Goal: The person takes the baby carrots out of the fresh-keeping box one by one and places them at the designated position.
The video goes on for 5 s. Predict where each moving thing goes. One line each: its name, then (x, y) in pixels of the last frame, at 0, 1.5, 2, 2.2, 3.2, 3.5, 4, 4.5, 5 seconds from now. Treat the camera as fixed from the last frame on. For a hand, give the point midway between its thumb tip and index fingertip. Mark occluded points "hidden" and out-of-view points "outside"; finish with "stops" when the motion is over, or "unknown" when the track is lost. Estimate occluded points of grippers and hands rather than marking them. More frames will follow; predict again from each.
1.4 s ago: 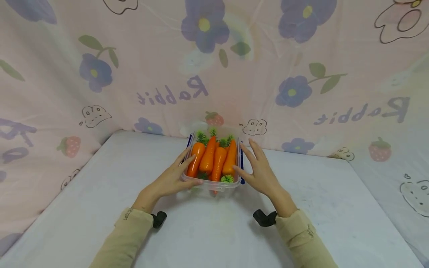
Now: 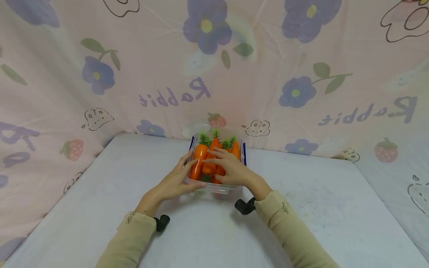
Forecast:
orange toy carrot: (210, 160) (210, 159) (215, 155) (219, 155) (240, 155) (249, 158) (256, 157) (261, 159) (260, 163)
right hand: (211, 170) (208, 167) (213, 162) (216, 160) (236, 152) (242, 152) (249, 151) (258, 149) (259, 154)

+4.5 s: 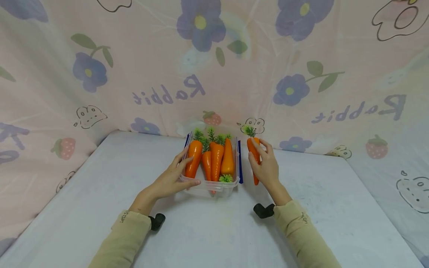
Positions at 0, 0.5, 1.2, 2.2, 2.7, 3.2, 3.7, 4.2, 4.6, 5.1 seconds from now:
orange toy carrot: (255, 156) (254, 161) (255, 167) (251, 167) stops
right hand: (253, 147) (254, 152) (255, 158) (251, 155) (242, 146) (231, 141) (219, 143) (211, 146) (210, 153) (207, 155)

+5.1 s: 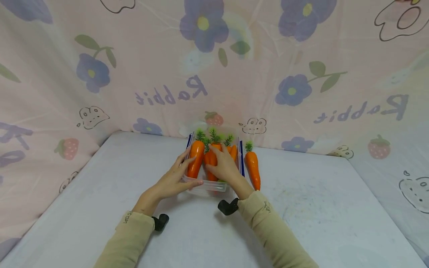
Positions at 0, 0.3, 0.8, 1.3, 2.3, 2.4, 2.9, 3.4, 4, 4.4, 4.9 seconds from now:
ridged orange toy carrot: (216, 159) (214, 157) (222, 150) (233, 146) (260, 156) (261, 158) (266, 164) (266, 168) (266, 169) (266, 169) (273, 169)
right hand: (209, 155) (210, 151) (217, 142) (229, 140) (256, 148) (257, 150) (262, 157) (263, 161) (264, 161) (264, 160) (259, 152)

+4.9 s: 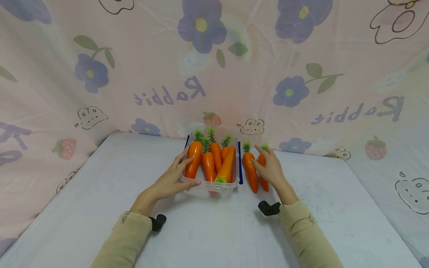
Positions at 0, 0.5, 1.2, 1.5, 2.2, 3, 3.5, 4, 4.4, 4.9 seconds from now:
yellow-orange toy carrot: (227, 166) (227, 166) (227, 166) (227, 166) (224, 168) (220, 167) (211, 160) (213, 150) (218, 146) (228, 145)
right hand: (257, 153) (243, 147) (224, 154) (220, 162) (223, 173) (218, 172) (204, 160) (210, 146) (212, 142) (222, 142)

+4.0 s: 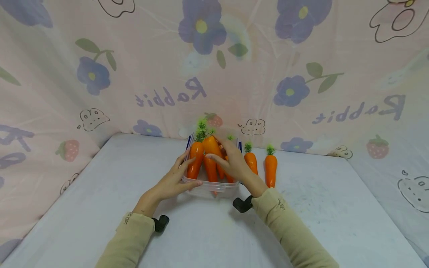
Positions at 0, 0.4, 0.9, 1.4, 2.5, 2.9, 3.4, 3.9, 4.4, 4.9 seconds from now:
yellow-orange toy carrot: (214, 150) (219, 147) (229, 146) (244, 148) (269, 157) (276, 160) (283, 166) (278, 168) stops
right hand: (211, 146) (213, 143) (223, 142) (238, 144) (266, 152) (276, 154) (284, 157) (283, 161) (279, 162) (279, 156)

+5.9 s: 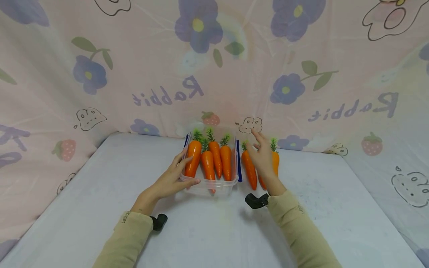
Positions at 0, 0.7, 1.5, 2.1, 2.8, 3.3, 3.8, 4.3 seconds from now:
orange toy carrot: (208, 166) (208, 166) (208, 166) (208, 166) (207, 164) (209, 158) (213, 151) (221, 148)
right hand: (251, 136) (231, 137) (208, 146) (202, 159) (203, 166) (205, 157) (209, 148) (216, 143)

